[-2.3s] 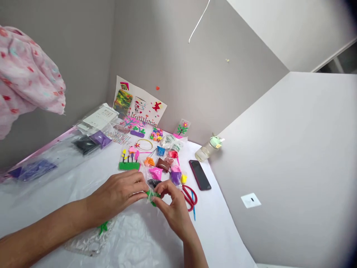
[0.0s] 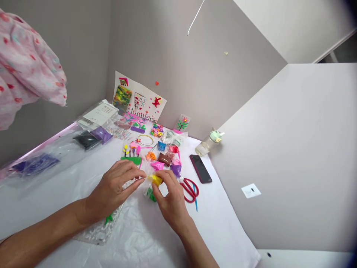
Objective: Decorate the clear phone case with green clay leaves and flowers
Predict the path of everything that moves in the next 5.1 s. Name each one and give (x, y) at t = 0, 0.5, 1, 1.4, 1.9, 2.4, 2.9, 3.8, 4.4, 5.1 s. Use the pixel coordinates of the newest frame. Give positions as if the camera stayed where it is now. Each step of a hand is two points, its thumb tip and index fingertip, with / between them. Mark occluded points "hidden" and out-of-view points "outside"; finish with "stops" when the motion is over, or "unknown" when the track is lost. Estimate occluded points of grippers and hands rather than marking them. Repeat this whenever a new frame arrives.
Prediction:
bag of yellow clay: (156, 179) (152, 184) (190, 174) stops
bag of red clay: (173, 149) (173, 149) (173, 149) (173, 149) (175, 150) (176, 149) (154, 180) (151, 182) (150, 190) (165, 178)
left hand: (142, 177)/(145, 177) (143, 180)/(144, 180) (129, 157)/(134, 155) (123, 153)/(129, 146) (129, 161)/(135, 156) (133, 163)/(137, 159) (145, 179)/(147, 179) (144, 181)/(143, 186) (140, 184)/(145, 190) (138, 167)/(143, 165)
right hand: (156, 183)/(151, 176) (152, 186)/(148, 176) (193, 166)/(190, 165) (175, 150)/(173, 147) (175, 150)/(175, 146) (175, 150)/(176, 144) (147, 182)/(147, 161) (147, 183)/(155, 156) (147, 189)/(143, 164) (159, 174)/(161, 162)

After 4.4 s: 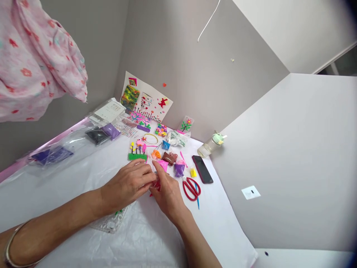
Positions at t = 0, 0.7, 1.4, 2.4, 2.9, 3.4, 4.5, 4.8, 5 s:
bag of red clay: (156, 185) (171, 175) (162, 179) (169, 175) (182, 172) (174, 177) stops
left hand: (149, 179)/(153, 184) (148, 163)/(152, 161) (154, 174)/(158, 176) (153, 167)/(155, 169) (150, 167)/(149, 171) (150, 167)/(154, 164) (145, 165)/(136, 173) (133, 185)/(123, 187) (127, 190)/(118, 196)
right hand: (153, 184)/(151, 161) (166, 170)/(168, 160) (156, 178)/(157, 162) (163, 173)/(165, 159) (177, 165)/(182, 156) (173, 172)/(173, 162) (153, 178)/(153, 171) (139, 189)/(139, 183) (137, 191)/(137, 185)

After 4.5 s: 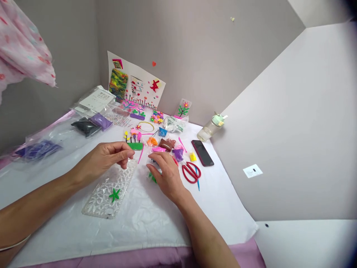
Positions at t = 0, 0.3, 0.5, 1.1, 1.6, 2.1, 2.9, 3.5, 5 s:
green clay flower: (114, 194) (114, 194) (114, 194) (114, 194) (114, 194) (114, 194) (114, 194) (114, 194) (137, 166)
left hand: (135, 152)/(128, 161) (125, 172)/(116, 176) (119, 178)/(113, 185) (113, 188)/(113, 196) (114, 195)/(117, 198) (114, 195)/(117, 198) (112, 195)/(117, 194) (111, 191)/(117, 191) (133, 169)/(129, 168)
right hand: (148, 165)/(147, 158) (134, 177)/(133, 170) (132, 179)/(132, 173) (131, 180)/(131, 175) (131, 181)/(131, 176) (131, 181)/(131, 176) (131, 180)/(132, 177) (132, 179)/(132, 176) (136, 169)/(141, 164)

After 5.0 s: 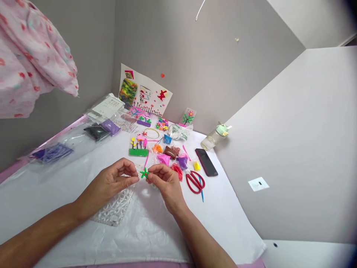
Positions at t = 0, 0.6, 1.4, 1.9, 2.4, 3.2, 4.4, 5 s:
green clay flower: (144, 173) (140, 175) (141, 176) (141, 177) stops
left hand: (141, 175)/(135, 174) (140, 175)/(139, 176) (140, 176)/(138, 177) (141, 177)/(139, 178) (140, 178)/(139, 179) (141, 179)/(140, 181) (141, 179)/(138, 177) (140, 179)/(138, 180)
right hand: (144, 176)/(148, 171) (138, 181)/(144, 176) (142, 176)/(144, 170) (139, 178)/(144, 178) stops

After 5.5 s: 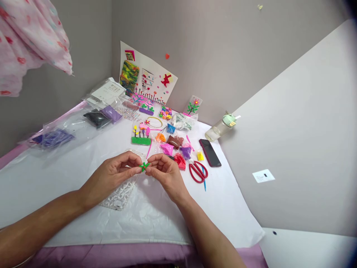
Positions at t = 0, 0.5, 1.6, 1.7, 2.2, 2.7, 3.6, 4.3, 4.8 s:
green clay flower: (144, 167) (144, 170) (143, 167) (142, 168) (143, 170) (143, 168) (130, 120) stops
clear phone case with clay grass and flowers: (142, 133) (142, 133) (142, 133) (142, 133) (142, 133) (142, 133) (142, 133) (141, 129) (137, 127)
left hand: (144, 167)/(142, 167) (143, 168)/(143, 170) (142, 165)/(142, 166) (142, 162)/(143, 163) (143, 166)/(144, 167) (144, 166)/(143, 168) (130, 121)/(126, 121) (128, 121)/(124, 122) (127, 121)/(124, 122)
right hand: (142, 169)/(148, 162) (140, 173)/(146, 165) (141, 171)/(146, 164) (140, 172)/(145, 164) (141, 172)/(145, 164) (141, 171)/(146, 165) (153, 130)/(150, 126) (147, 120)/(150, 121) (144, 112)/(145, 117)

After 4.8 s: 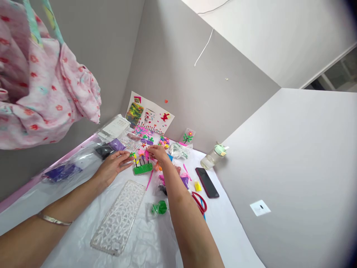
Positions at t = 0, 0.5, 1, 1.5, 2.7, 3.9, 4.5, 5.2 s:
green clay flower: (134, 155) (145, 154) (152, 166) (152, 168) (150, 167) (147, 167) (155, 164) (135, 145)
clear phone case with clay grass and flowers: (142, 162) (153, 174) (162, 191) (160, 192) (156, 193) (155, 194) (160, 191) (141, 167)
left hand: (132, 154)/(129, 155) (143, 152)/(140, 151) (150, 163)/(149, 164) (149, 164)/(147, 165) (146, 164)/(146, 165) (155, 167)/(148, 158) (151, 165)/(153, 170) (130, 150)/(134, 150)
right hand: (146, 144)/(147, 148) (163, 161)/(164, 162) (166, 176)/(166, 177) (166, 177)/(165, 177) (163, 178)/(163, 178) (161, 179)/(161, 179) (167, 176)/(167, 176) (161, 192)/(156, 190)

